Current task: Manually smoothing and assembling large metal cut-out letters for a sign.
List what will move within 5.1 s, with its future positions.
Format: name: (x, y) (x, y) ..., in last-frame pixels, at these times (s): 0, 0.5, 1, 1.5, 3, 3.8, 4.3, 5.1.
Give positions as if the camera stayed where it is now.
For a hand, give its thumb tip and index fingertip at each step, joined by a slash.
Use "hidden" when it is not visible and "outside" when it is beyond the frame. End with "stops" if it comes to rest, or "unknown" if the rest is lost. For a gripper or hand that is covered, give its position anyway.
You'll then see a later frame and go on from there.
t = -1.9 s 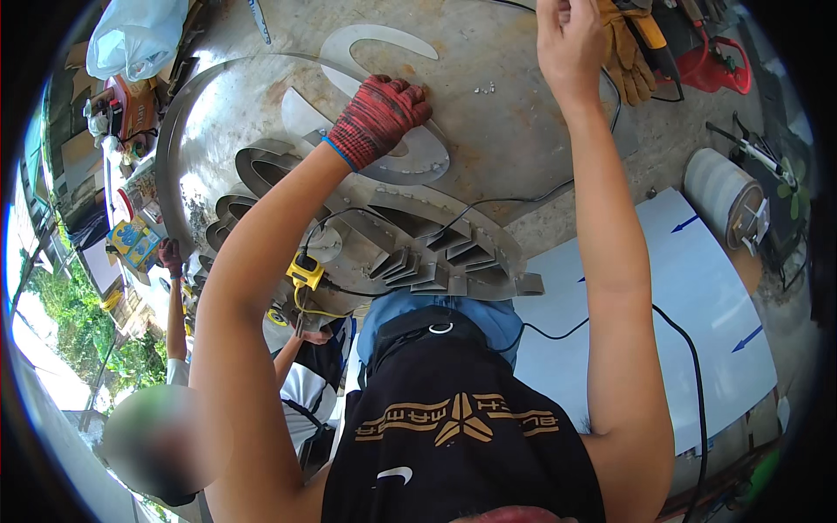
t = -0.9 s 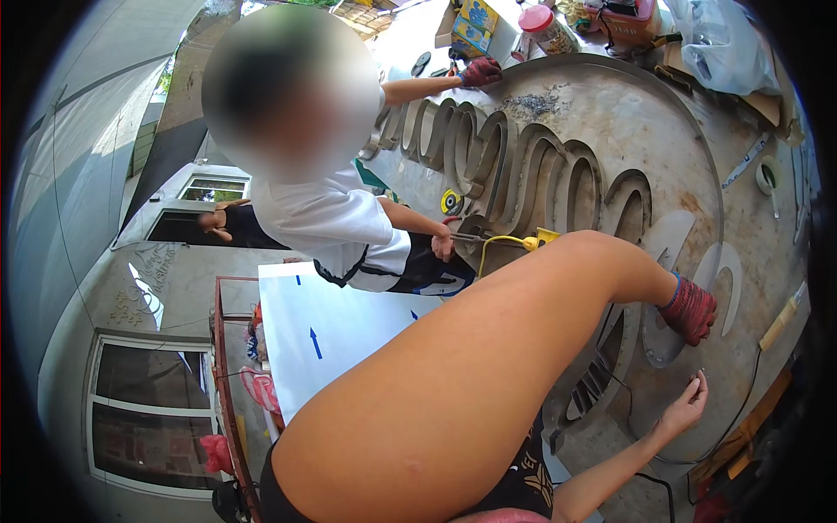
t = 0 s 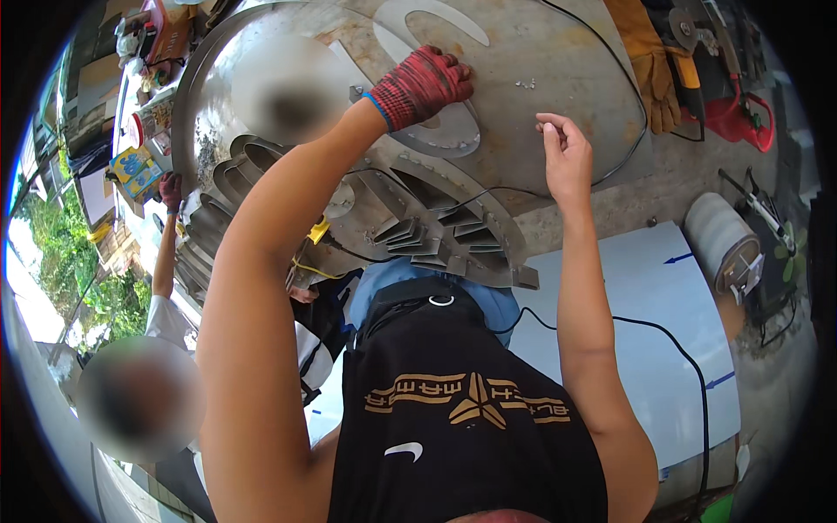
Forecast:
small metal tab: (539, 126) (516, 134) hidden hidden (480, 140) (479, 125) stops
left hand: (452, 96)/(464, 89) (451, 93)/(464, 88) (459, 92)/(468, 88) (466, 90)/(477, 87) (442, 81)/(458, 77) (447, 87)/(461, 83) stops
right hand: (549, 124)/(542, 117) (523, 133)/(517, 125) (506, 126)/(503, 118) (519, 128)/(514, 120) (478, 141)/(489, 129) (476, 142)/(481, 127) (477, 141)/(483, 126) (487, 134)/(485, 125)

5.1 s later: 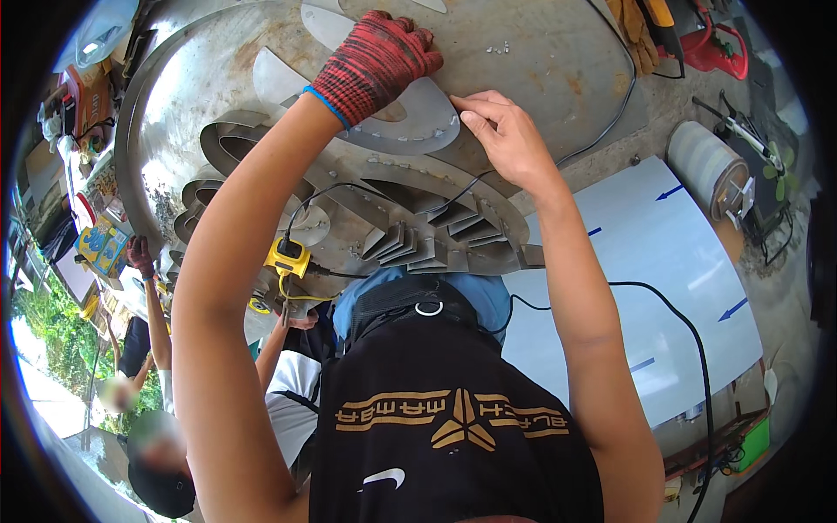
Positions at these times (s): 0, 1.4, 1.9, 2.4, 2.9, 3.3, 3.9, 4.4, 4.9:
small metal tab: (455, 107) (458, 91) (461, 81) (455, 81) (440, 85) (446, 88) (450, 91) hidden hidden
small metal tab: hidden hidden hidden hidden hidden hidden (494, 45) (491, 42) (454, 93)
left hand: (403, 68)/(422, 59) (341, 171)/(329, 142) (336, 206)/(321, 187) (396, 50)/(411, 27) (398, 66)/(417, 55) (396, 70)/(420, 53) (395, 68)/(420, 53) (391, 79)/(423, 50) (394, 80)/(424, 51)
right hand: (462, 112)/(456, 101) (453, 88)/(459, 83) (456, 82)/(466, 78) (453, 83)/(459, 76) (441, 87)/(447, 81) (450, 88)/(452, 82) (503, 46)/(508, 40) (497, 43)/(500, 36) (460, 92)/(464, 82)

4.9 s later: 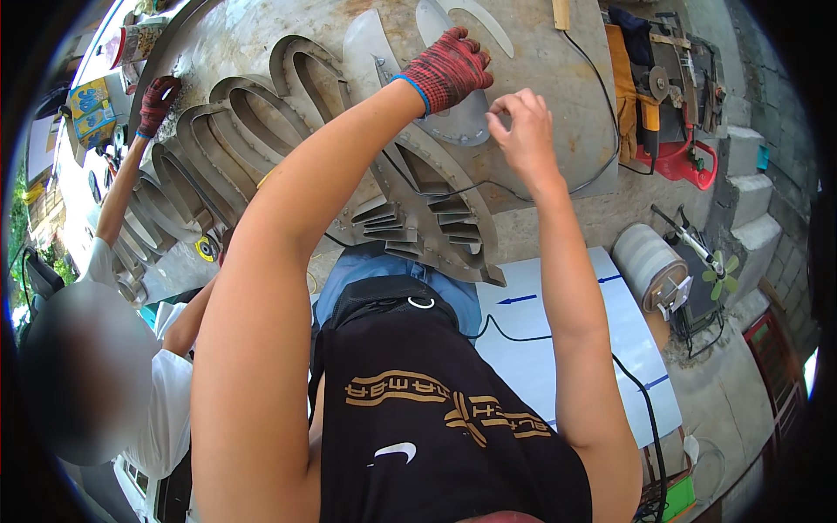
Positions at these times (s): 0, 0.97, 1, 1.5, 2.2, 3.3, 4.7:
small metal tab: (488, 115) (469, 95) (471, 95) (457, 93) (473, 95) stops
left hand: (445, 88)/(478, 78) (450, 71)/(472, 72) (451, 72)/(476, 71) (423, 113)/(430, 100) (449, 113)/(448, 100) (457, 107)/(456, 98) (453, 118)/(460, 100)
right hand: (493, 116)/(498, 110) (478, 99)/(477, 95) (477, 99)/(476, 94) (463, 96)/(466, 93) (475, 96)/(478, 93) stops

